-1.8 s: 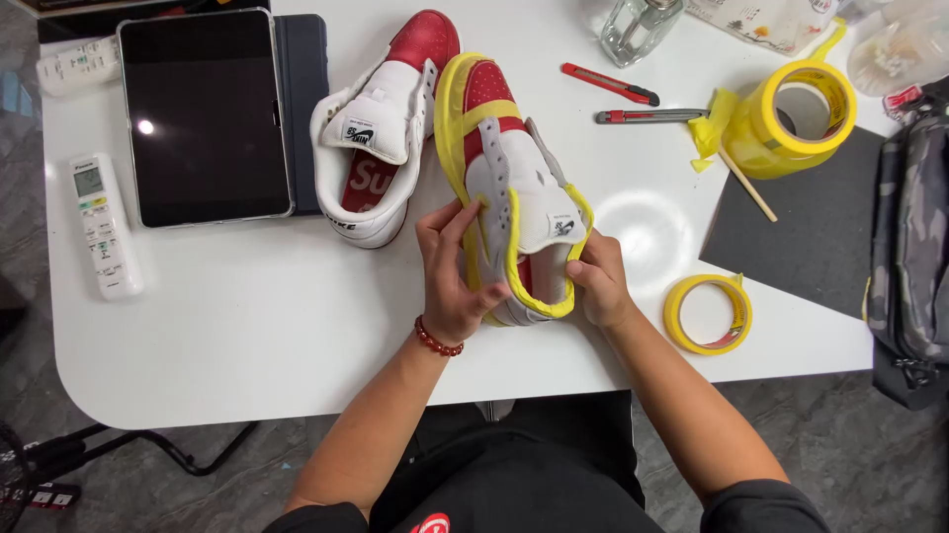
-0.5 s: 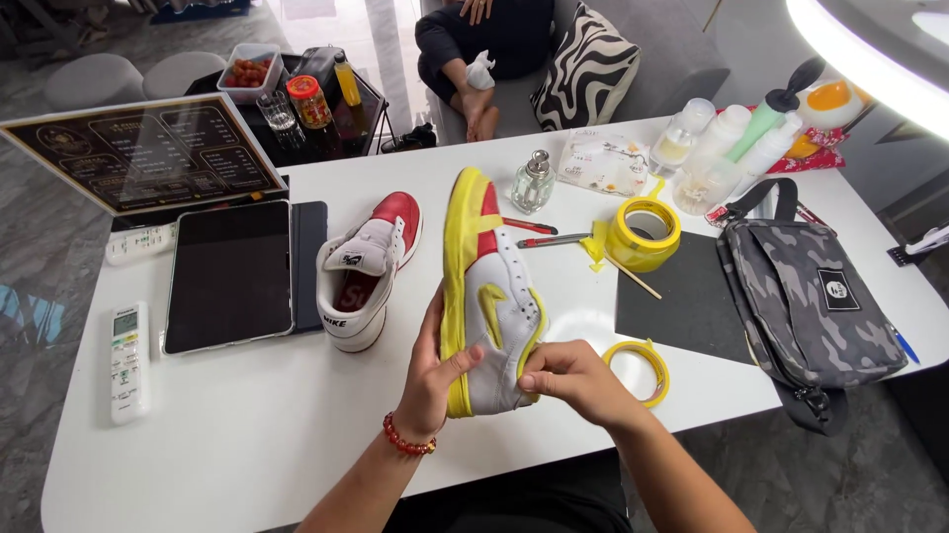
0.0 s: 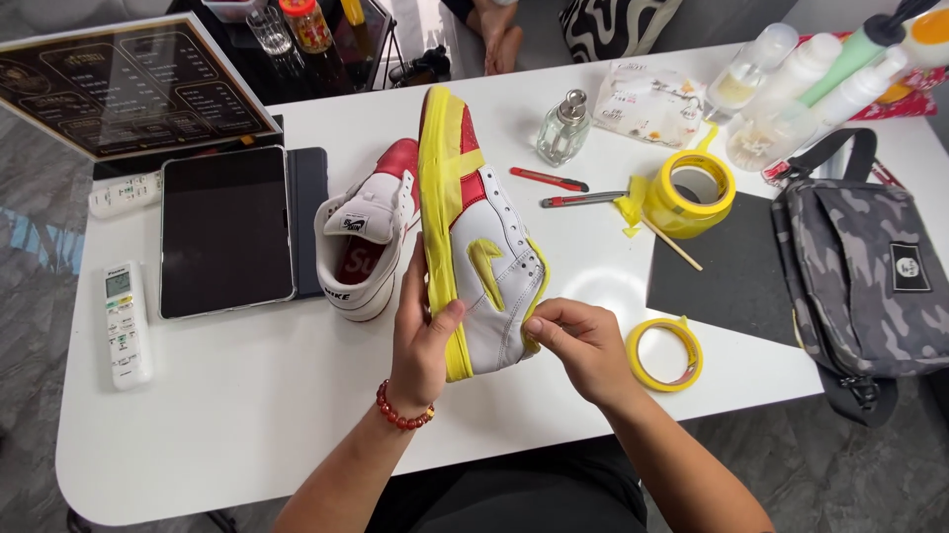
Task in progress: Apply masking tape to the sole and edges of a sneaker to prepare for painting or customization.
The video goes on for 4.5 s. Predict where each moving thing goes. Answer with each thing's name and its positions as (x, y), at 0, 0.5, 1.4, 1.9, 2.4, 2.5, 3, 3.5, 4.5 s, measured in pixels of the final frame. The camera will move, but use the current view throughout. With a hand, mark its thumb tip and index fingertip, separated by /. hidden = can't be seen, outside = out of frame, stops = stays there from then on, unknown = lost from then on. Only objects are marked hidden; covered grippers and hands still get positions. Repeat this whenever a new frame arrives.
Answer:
red and white sneaker masked with yellow tape: (474, 241) (442, 255) (444, 299) (473, 308) (455, 316) (454, 319) (452, 320) (431, 305) (446, 311)
left hand: (458, 303)/(432, 236) (449, 336)/(398, 265) (434, 394)/(388, 321) (450, 388)/(421, 311) (421, 396)/(400, 320) (423, 401)/(398, 321) (427, 400)/(402, 326) (403, 370)/(389, 314) (405, 359)/(386, 303)
right hand: (531, 328)/(523, 333) (536, 329)/(532, 320) (530, 348)/(529, 351) (539, 358)/(549, 364) (527, 363)/(531, 372) (527, 368)/(533, 376) (513, 367)/(512, 376) (527, 341)/(513, 335) (540, 422)/(525, 407)

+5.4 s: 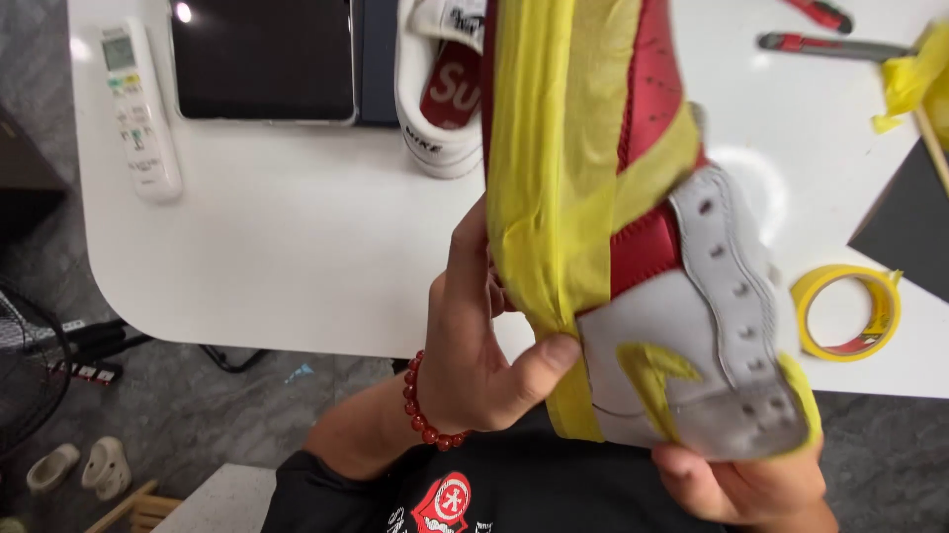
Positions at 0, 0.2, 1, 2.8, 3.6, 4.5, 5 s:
red and white sneaker masked with yellow tape: (630, 237) (609, 247) (622, 233) (447, 269) (486, 299) (484, 299) (477, 298)
left hand: (561, 334)/(503, 184) (562, 339)/(514, 214) (547, 285)/(544, 205) (405, 178)/(560, 238) (457, 219)/(578, 264) (416, 230)/(477, 235) (392, 239)/(453, 231)
right hand: (667, 445)/(687, 391) (650, 455)/(671, 396) (605, 400)/(644, 363) (597, 432)/(596, 426) (549, 371)/(576, 328) (568, 358)/(596, 322) (568, 330)/(601, 284)

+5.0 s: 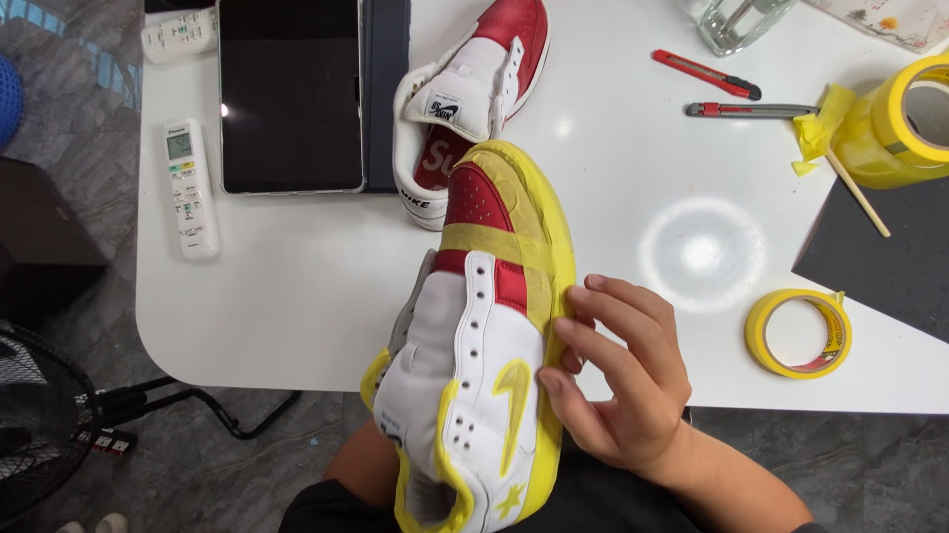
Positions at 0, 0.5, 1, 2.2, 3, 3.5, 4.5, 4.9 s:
red and white sneaker masked with yellow tape: (477, 341) (491, 329) (500, 281) (528, 273) (554, 262) (549, 252) (476, 239) (480, 236)
left hand: (404, 293)/(458, 283) (416, 242)/(505, 213) (409, 262)/(475, 214) (526, 315)/(447, 222) (571, 340)/(464, 212) (573, 331)/(465, 197) (543, 334)/(471, 248) (529, 337)/(486, 256)
right hand: (545, 361)/(564, 320) (557, 362)/(561, 323) (668, 296)/(594, 272) (649, 283)/(594, 270) (657, 295)/(600, 273) (663, 285)/(603, 261) (605, 366)/(616, 278) (594, 372)/(619, 283)

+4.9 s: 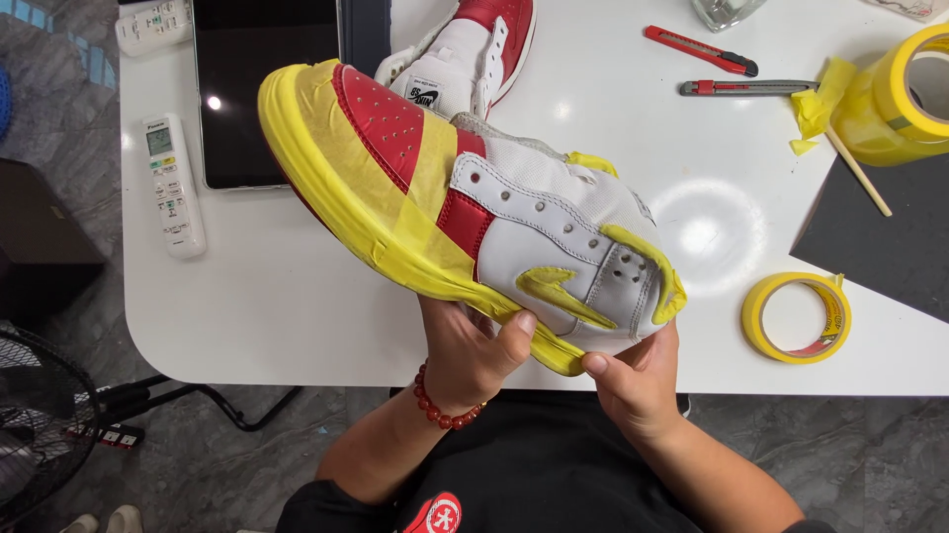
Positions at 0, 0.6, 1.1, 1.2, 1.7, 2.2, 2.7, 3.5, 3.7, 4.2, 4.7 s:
red and white sneaker masked with yellow tape: (474, 219) (487, 218) (496, 226) (500, 224) (520, 232) (586, 237) (585, 282) (566, 296) (560, 300) (558, 309) (586, 327)
yellow masking tape roll with loose tail: (925, 81) (925, 81) (925, 81) (925, 81) (925, 81) (925, 81) (925, 81) outside outside (919, 101) (919, 101)
left hand: (526, 321)/(481, 239) (491, 298)/(435, 215) (472, 296)/(440, 213) (465, 287)/(450, 207) (480, 235)/(502, 187) (553, 186)/(600, 182) (578, 215)/(621, 209) (568, 219)/(563, 244) (560, 222)/(550, 238) (567, 231)/(559, 234) (591, 259)/(586, 236)
right hand: (593, 356)/(619, 264) (591, 350)/(616, 263) (577, 362)/(612, 271) (571, 369)/(614, 275) (656, 346)/(658, 283) (678, 291)/(674, 244) (736, 272)/(739, 242) (902, 132)/(922, 116) (918, 136)/(944, 116) (857, 234)/(887, 221) (810, 305)/(815, 289)

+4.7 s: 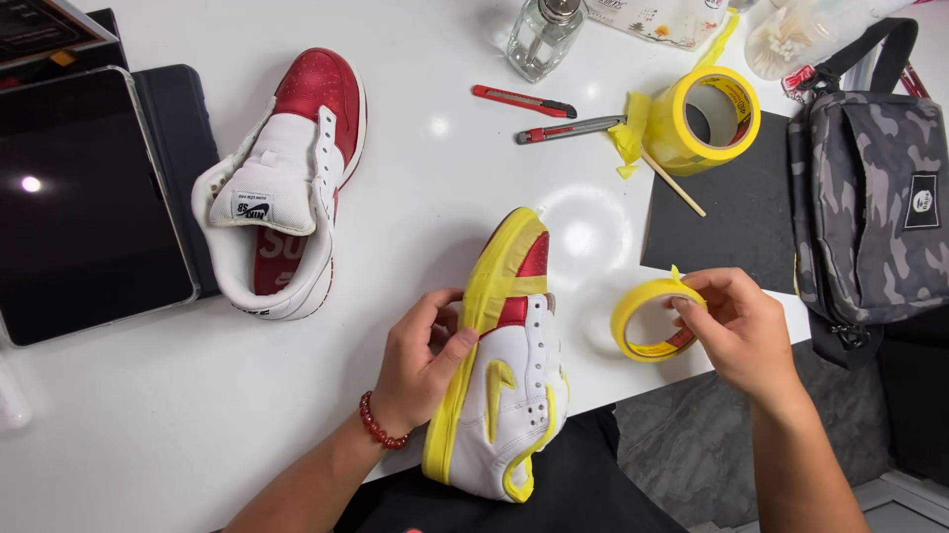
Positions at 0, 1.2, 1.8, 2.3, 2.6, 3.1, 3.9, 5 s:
red and white sneaker masked with yellow tape: (497, 363) (511, 380) (516, 385) (513, 382) (520, 373) stops
narrow yellow masking tape roll: (657, 318) (652, 299) (684, 288) (661, 292) (653, 291) hidden hidden hidden
left hand: (474, 327)/(466, 295) (542, 341)/(551, 318) (586, 348)/(579, 320) (575, 332)/(567, 329) (570, 339)/(567, 339) (572, 356)/(568, 357) (567, 353)/(562, 353) (562, 352)/(562, 342)
right hand: (679, 303)/(679, 287) (646, 344)/(597, 302) (633, 354)/(586, 306) (633, 364)/(599, 314) (654, 355)/(608, 306) (647, 367)/(618, 311) (639, 321)/(649, 307) (646, 330)/(644, 304)

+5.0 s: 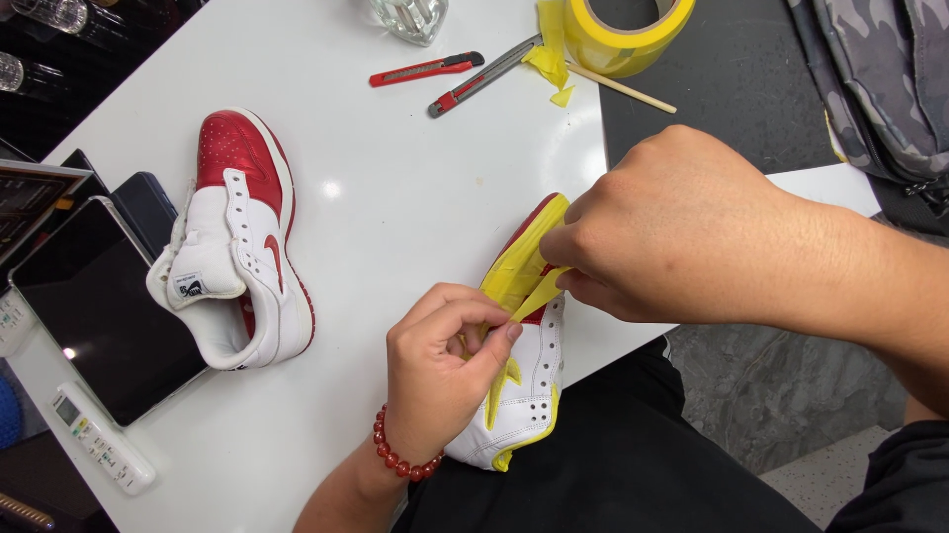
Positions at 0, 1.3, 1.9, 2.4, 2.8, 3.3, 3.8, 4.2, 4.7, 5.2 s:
red and white sneaker masked with yellow tape: (516, 343) (472, 316) (430, 299) stops
narrow yellow masking tape roll: hidden hidden hidden (579, 388) (612, 378) (636, 367) (639, 349) (626, 340) hidden hidden
left hand: (512, 328)/(507, 318) (442, 383)/(450, 351) (468, 445)/(432, 384) (491, 385)/(476, 377) (481, 385)/(457, 385) (477, 349)/(459, 342) (468, 324)/(450, 316) (460, 304)/(453, 288) (466, 316)/(461, 295) (465, 343)/(460, 309)
right hand: (575, 290)/(576, 259) (613, 303)/(606, 257) (589, 390)/(557, 333) (568, 418)/(524, 376) (640, 418)/(553, 383) (635, 400)/(560, 364) (645, 388)/(562, 344) (645, 383)/(563, 338) (654, 363)/(568, 316) (656, 358)/(567, 312)

